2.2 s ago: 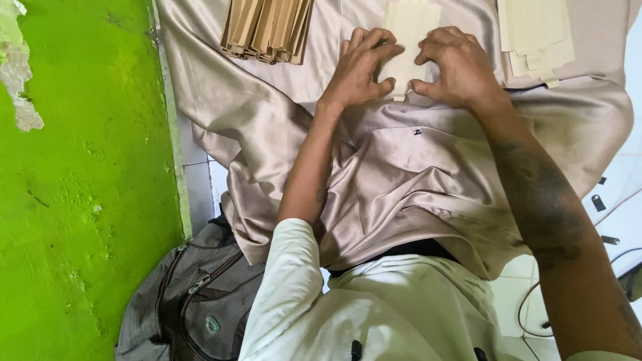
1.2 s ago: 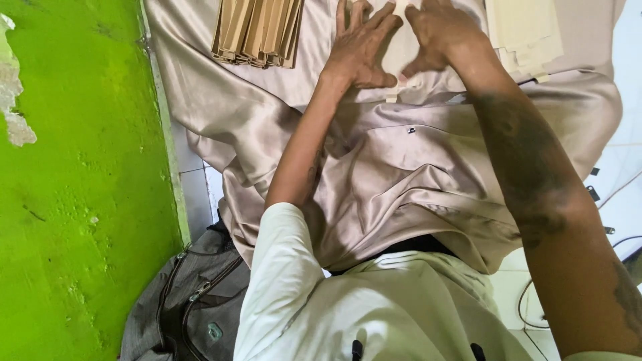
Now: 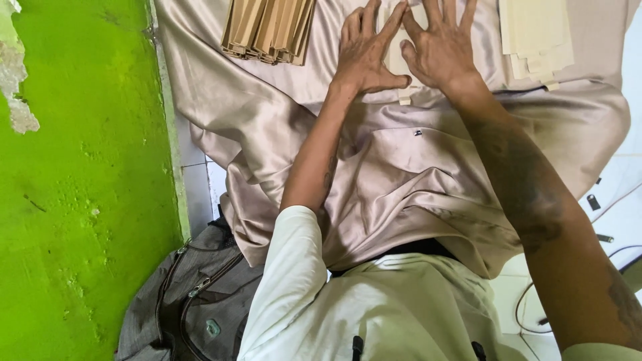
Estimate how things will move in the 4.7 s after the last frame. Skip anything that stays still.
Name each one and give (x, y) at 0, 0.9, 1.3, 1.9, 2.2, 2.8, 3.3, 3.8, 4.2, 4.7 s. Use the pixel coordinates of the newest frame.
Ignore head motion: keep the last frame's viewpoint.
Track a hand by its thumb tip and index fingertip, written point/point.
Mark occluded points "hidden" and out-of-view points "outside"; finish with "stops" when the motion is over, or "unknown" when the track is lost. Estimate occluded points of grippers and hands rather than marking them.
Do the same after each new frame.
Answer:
cream and brown cardboard box blank: (400, 48) (400, 53) (406, 53) (404, 55) (404, 53) (414, 53) (406, 52) (415, 61) (410, 51) (406, 53)
left hand: (407, 83)/(404, 3) (388, 99)/(394, 11) (400, 45)/(391, 13) (368, 38)/(368, 31) (360, 48)/(375, 52) (387, 62)/(373, 67) (397, 71)/(394, 45) (392, 72)/(388, 19) (376, 43)/(377, 39) (376, 64)/(373, 60)
right hand: (401, 41)/(405, 9) (397, 81)/(404, 77) (396, 82)/(399, 45) (415, 104)/(413, 57) (420, 86)/(420, 64) (434, 62)/(459, 55) (427, 55)/(427, 45) (442, 66)/(449, 11) (435, 40)/(438, 36) (434, 55)/(440, 56)

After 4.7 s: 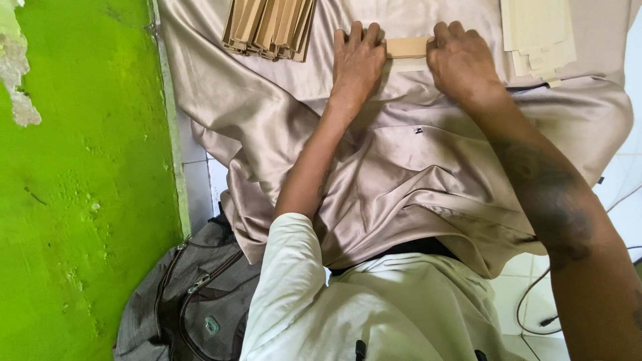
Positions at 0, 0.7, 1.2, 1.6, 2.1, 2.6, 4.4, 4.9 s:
cream and brown cardboard box blank: (407, 52) (411, 52) (410, 53) (417, 50) (427, 55) (447, 65) stops
pinkish beige satin cloth: (401, 124) (401, 124) (401, 124) (401, 124) (401, 124) (407, 121) (427, 137) (421, 134)
left hand: (378, 63)/(375, 60) (380, 35)/(384, 36) (389, 46)/(380, 46) (390, 35)/(389, 19) (386, 41)/(383, 35) (344, 114)/(331, 111) (181, 157)/(179, 158) (232, 159)/(228, 157)
right hand: (436, 54)/(442, 55) (442, 29)/(435, 18) (424, 48)/(428, 33) (431, 35)/(432, 30) (430, 33)/(436, 31) (546, 104)/(558, 104) outside unknown

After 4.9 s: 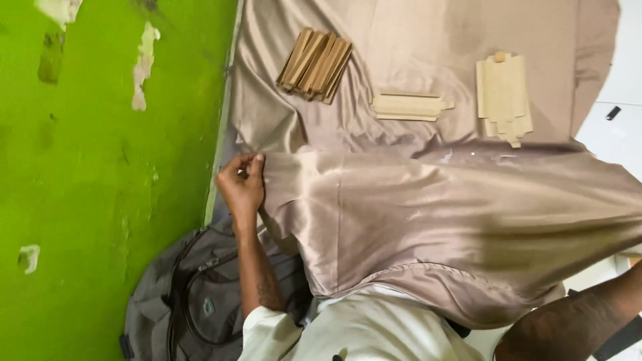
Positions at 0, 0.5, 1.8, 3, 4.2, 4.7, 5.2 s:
cream and brown cardboard box blank: (408, 106) (408, 106) (402, 85) (396, 53) (404, 65) stops
pinkish beige satin cloth: (406, 160) (405, 147) (398, 125) stops
left hand: (258, 156)/(255, 154) (254, 157)/(242, 156) (398, 91)/(397, 82) (384, 84)/(378, 79) (395, 98)/(396, 71) (394, 101)/(397, 95) (396, 102)/(397, 94)

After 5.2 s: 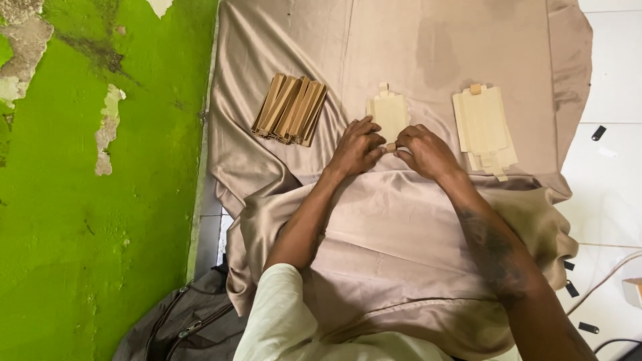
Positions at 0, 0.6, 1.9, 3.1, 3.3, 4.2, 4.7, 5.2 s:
cream and brown cardboard box blank: (389, 119) (388, 118) (380, 132) (382, 135) (384, 135) stops
left hand: (383, 153)/(384, 144) (385, 154)/(385, 143) (373, 148)/(357, 107) (354, 135)/(352, 118) (352, 139)/(356, 126) (360, 140)/(355, 127) (360, 142)/(359, 130) (358, 140)/(361, 130)
right hand: (399, 158)/(397, 149) (395, 154)/(398, 148) (409, 151)/(403, 149) (412, 141)/(409, 142) (417, 150)/(410, 145) (416, 149)/(412, 144) (409, 153)/(407, 143) (416, 142)/(417, 127)

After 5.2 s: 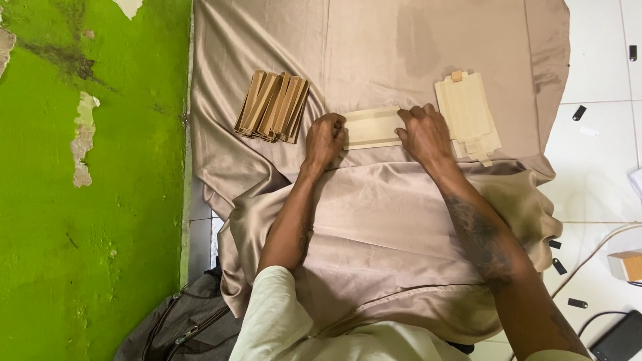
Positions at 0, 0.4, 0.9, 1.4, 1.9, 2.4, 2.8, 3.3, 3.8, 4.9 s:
left hand: (342, 133)/(345, 123) (348, 133)/(349, 122) (343, 140)/(348, 125) (342, 135)/(340, 123) (339, 136)/(338, 125) (332, 137)/(331, 129) (328, 136)/(328, 127) (334, 134)/(332, 129) (334, 142)/(337, 134) (338, 142)/(338, 127)
right hand: (401, 132)/(400, 116) (398, 130)/(391, 122) (394, 135)/(387, 125) (409, 130)/(403, 117) (400, 134)/(396, 122) (393, 136)/(390, 121) (386, 133)/(389, 120) (389, 133)/(392, 121) (395, 131)/(391, 117) (398, 134)/(392, 123)

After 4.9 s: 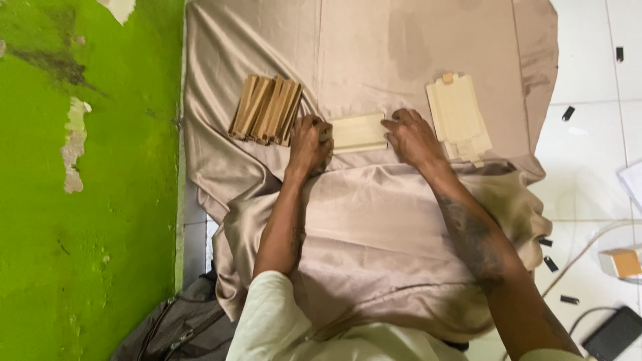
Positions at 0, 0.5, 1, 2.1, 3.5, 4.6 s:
left hand: (330, 141)/(330, 126) (335, 157)/(343, 137) (340, 140)/(343, 135) (334, 137)/(336, 134) (349, 137)/(352, 135) (352, 139)/(352, 136)
right hand: (389, 132)/(384, 122) (388, 146)/(378, 136) (380, 138)/(378, 138) (380, 133)/(381, 130) (374, 140)/(377, 140) (376, 131)/(378, 133)

